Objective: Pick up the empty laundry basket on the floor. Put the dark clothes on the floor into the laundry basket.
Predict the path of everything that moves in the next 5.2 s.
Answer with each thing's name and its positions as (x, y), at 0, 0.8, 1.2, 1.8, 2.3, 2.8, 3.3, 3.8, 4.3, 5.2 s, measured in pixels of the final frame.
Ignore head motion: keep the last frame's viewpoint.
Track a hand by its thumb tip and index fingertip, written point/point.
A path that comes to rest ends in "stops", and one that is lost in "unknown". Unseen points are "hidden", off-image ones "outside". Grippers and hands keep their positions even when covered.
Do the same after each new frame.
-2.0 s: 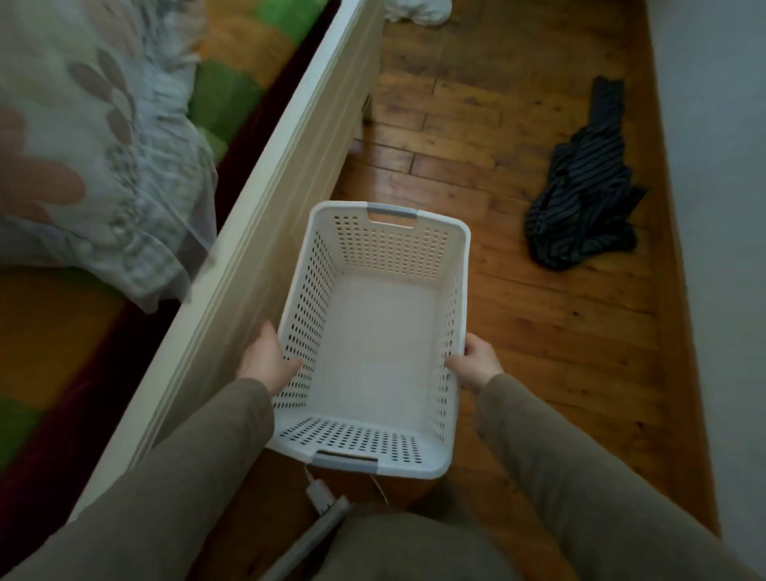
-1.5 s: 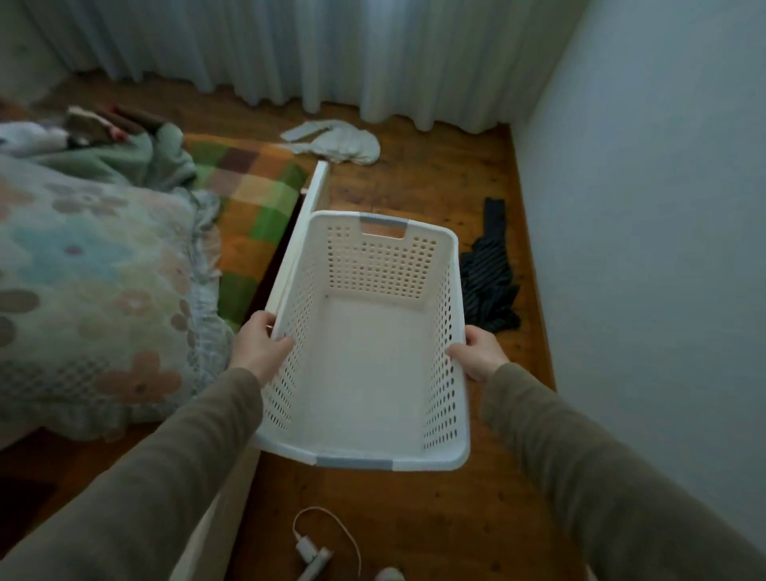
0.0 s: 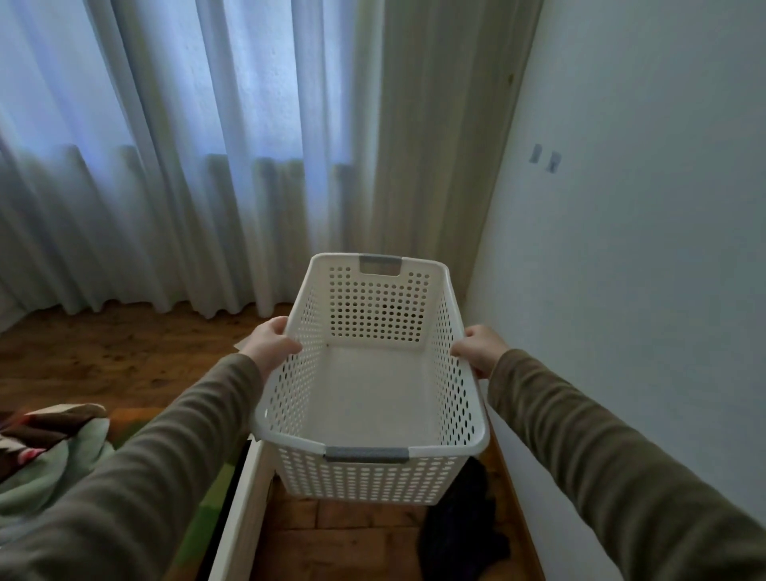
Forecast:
white plastic laundry basket: (373, 369) (397, 348) (391, 392) (391, 444) (394, 451) (394, 452) (398, 455) (402, 456) (397, 456) (405, 458)
dark striped shirt: (461, 527) (461, 527) (461, 527) (461, 527) (461, 527) (461, 527) (453, 492) (451, 476) (414, 464) (414, 465)
left hand: (305, 349)/(304, 324) (358, 334)/(358, 321) (361, 380)/(360, 368) (369, 434)/(369, 420) (373, 442)/(376, 426) (373, 441)/(375, 425) (375, 444)/(378, 429) (379, 444)/(382, 429) stops
right hand: (449, 350)/(447, 349) (446, 354)/(444, 352) (434, 398)/(432, 400) (424, 453)/(423, 452) (429, 457)/(425, 459) (433, 503)/(457, 491) (458, 509)/(456, 502) (471, 467)/(471, 458) (411, 446)/(412, 435) (448, 433)/(442, 440)

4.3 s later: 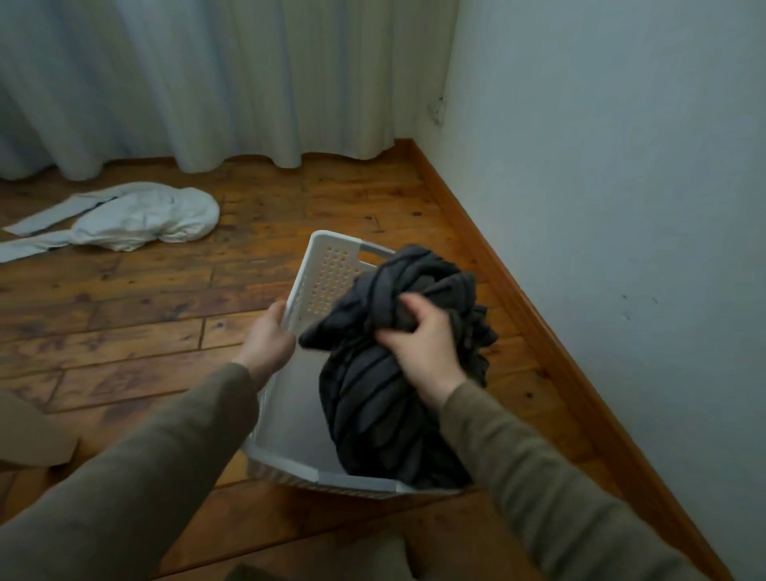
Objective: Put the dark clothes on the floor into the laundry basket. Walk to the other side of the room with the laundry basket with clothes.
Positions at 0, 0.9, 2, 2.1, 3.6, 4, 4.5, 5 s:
white plastic laundry basket: (341, 365) (362, 367) (354, 362) (354, 362) outside hidden hidden hidden
dark striped shirt: (395, 371) (388, 381) (349, 384) (345, 387) hidden hidden hidden hidden
left hand: (287, 337)/(299, 308) (288, 333)/(299, 302) (281, 334)/(289, 305) (278, 339)/(288, 309) outside unknown
right hand: (374, 330)/(375, 300) (458, 296)/(440, 318) (299, 454)/(285, 455) (302, 461)/(283, 465) outside unknown

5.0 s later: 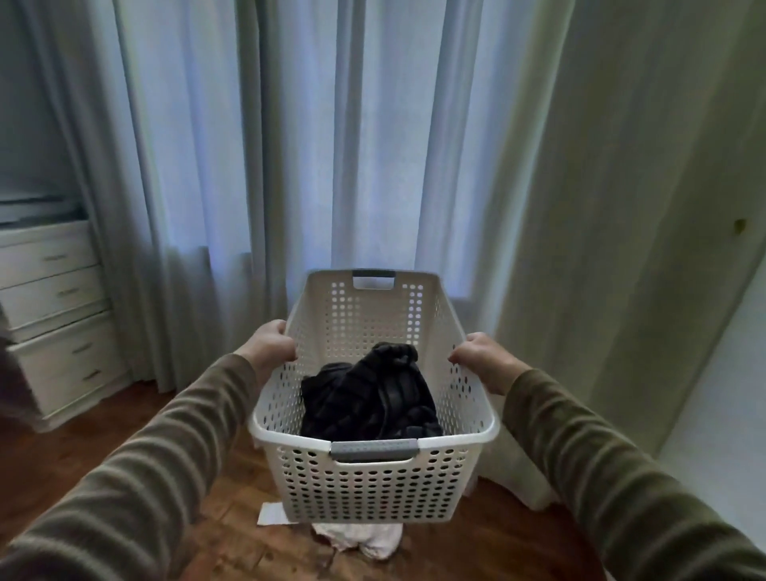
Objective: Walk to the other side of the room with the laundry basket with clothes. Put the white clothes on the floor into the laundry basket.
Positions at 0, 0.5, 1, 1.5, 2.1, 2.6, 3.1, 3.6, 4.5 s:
white plastic laundry basket: (375, 383) (346, 329) (298, 324) (264, 339) (264, 412) (275, 516) (283, 540) (287, 542) (290, 541)
dark striped shirt: (371, 398) (345, 338) (300, 336) (268, 353) (277, 428) (289, 533) (293, 559) (296, 561) (299, 556)
white long-sleeved shirt: (353, 535) (353, 535) (353, 535) (353, 535) (353, 535) (353, 535) (353, 535) (353, 535) (343, 513)
left hand: (295, 358)/(306, 342) (279, 321)/(287, 308) (239, 325)/(234, 316) (212, 347)/(203, 338) (230, 435)/(211, 428) (251, 538)/(234, 534) (261, 562)/(247, 556) (266, 562)/(251, 556) (270, 557)/(255, 550)
right hand: (452, 362)/(443, 365) (394, 306)/(391, 307) (339, 301)/(334, 306) (300, 320)/(295, 320) (292, 391)/(287, 390) (302, 488)/(294, 490) (308, 516)/(300, 515) (324, 497)/(324, 491) (346, 516)/(348, 511)

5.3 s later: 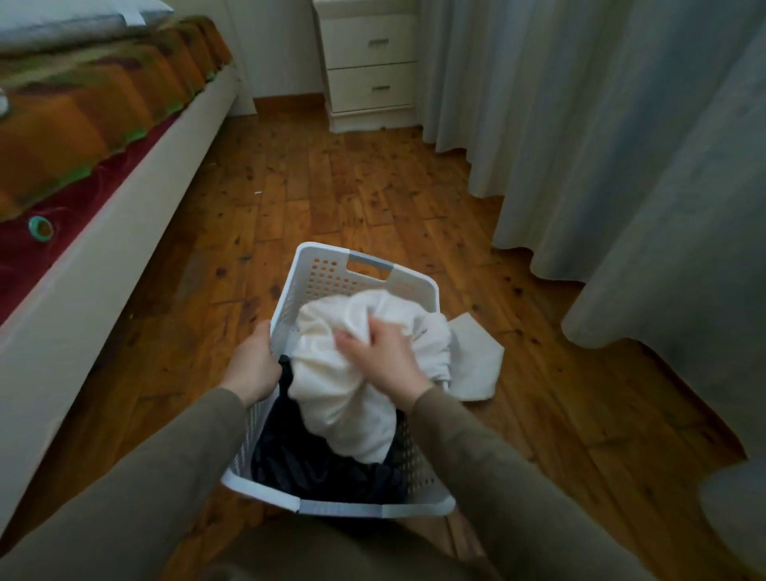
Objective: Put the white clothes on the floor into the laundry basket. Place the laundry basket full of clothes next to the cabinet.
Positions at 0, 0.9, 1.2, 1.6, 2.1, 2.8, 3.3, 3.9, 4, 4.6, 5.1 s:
white plastic laundry basket: (349, 383) (346, 383) (344, 385) (340, 386) (340, 388) (341, 388) (329, 388) (320, 319) (316, 280) outside hidden
dark striped shirt: (323, 458) (336, 467) (338, 470) (334, 475) (335, 481) (322, 480) (338, 476) (341, 406) (339, 370) hidden hidden
white long-sleeved shirt: (365, 365) (353, 380) (354, 375) (326, 381) (328, 395) (305, 410) (299, 409) (286, 329) (274, 278) hidden hidden
left hand: (274, 357)/(278, 325) (283, 356)/(276, 321) (283, 357)/(274, 323) (277, 360)/(267, 329) (267, 362)/(266, 330) (264, 362)/(270, 332) (253, 370)/(256, 338) (231, 312)/(237, 292) (219, 270)/(226, 250) outside unknown
right hand: (337, 332)/(339, 331) (426, 325)/(416, 336) (454, 273)/(454, 270) (319, 364)/(314, 365) (400, 320)/(413, 304) (294, 410)/(304, 367) (395, 332)/(418, 305) (407, 306)/(402, 297) (410, 264)/(405, 258) outside unknown

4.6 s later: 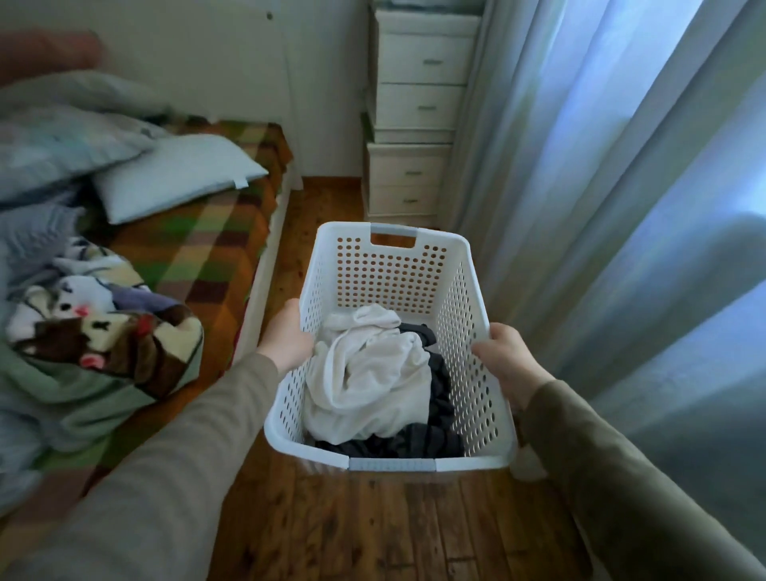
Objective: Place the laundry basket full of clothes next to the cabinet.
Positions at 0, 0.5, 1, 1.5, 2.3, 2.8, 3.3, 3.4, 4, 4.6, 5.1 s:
white plastic laundry basket: (391, 347) (383, 176) (416, 34) outside outside outside outside outside (430, 29) (418, 122) (413, 188)
dark striped shirt: (409, 434) (446, 245) (473, 67) outside outside outside outside outside (426, 47) (405, 139) (400, 204)
white long-sleeved shirt: (367, 376) (345, 202) (388, 44) outside outside outside outside outside (417, 35) (406, 126) (403, 190)
left hand: (302, 332)/(308, 303) (230, 112)/(246, 97) outside outside outside outside outside outside (410, 5)/(416, 8) (402, 105)/(408, 105) (397, 173)/(405, 171)
right hand: (479, 347)/(468, 343) (523, 135)/(510, 149) outside outside outside outside outside outside (465, 27)/(467, 37) (443, 129)/(444, 135) (431, 197)/(433, 200)

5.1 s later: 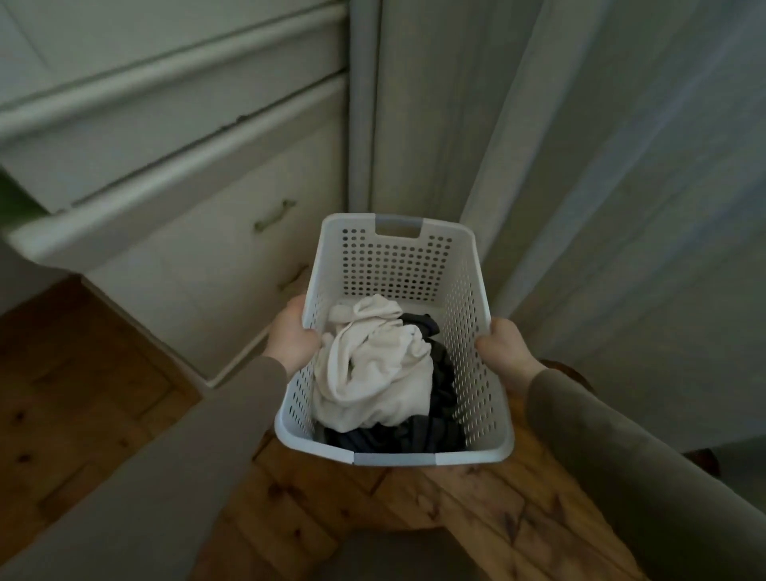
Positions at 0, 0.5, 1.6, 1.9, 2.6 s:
white plastic laundry basket: (396, 341) (382, 382) (383, 392) (350, 376) (318, 350)
dark striped shirt: (416, 429) (400, 450) (394, 453) (363, 428) (322, 396)
white long-sleeved shirt: (372, 365) (365, 401) (363, 408) (329, 390) (300, 362)
left hand: (311, 329)/(314, 297) (317, 374)/(322, 348) (303, 448)/(300, 424) (252, 404)/(249, 395) (212, 370)/(213, 359)
right hand: (481, 340)/(473, 333) (448, 384)/(448, 374) (439, 402)/(440, 386) (393, 402)/(393, 385) (348, 380)/(350, 372)

